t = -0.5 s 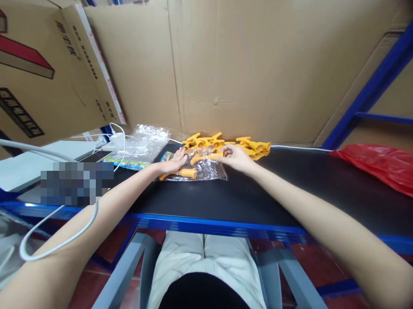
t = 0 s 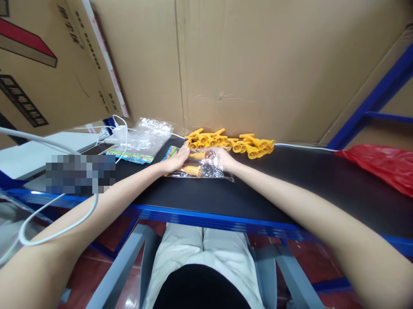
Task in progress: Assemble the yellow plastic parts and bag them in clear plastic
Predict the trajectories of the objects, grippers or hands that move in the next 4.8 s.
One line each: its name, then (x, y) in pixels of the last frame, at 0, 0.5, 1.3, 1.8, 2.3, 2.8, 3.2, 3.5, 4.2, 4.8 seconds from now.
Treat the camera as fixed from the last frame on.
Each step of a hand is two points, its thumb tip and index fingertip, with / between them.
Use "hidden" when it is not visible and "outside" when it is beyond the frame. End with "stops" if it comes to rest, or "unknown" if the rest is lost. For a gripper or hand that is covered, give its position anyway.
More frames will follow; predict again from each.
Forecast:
yellow plastic toy horn: (266, 144) (266, 144) (266, 144) (292, 124) (230, 157) (226, 161) (225, 157) (225, 156) (211, 158) (210, 158)
left hand: (190, 149)/(190, 142) (195, 155)/(194, 149) (200, 157)/(197, 149) (199, 156)/(198, 149) unknown
right hand: (202, 162)/(202, 157) (214, 161)/(207, 156) (268, 146)/(268, 140) (285, 123)/(296, 109) (227, 162)/(222, 155) (235, 164)/(236, 164) (235, 161)/(237, 163) (235, 161)/(238, 163) (223, 162)/(220, 159) (225, 160)/(227, 162)

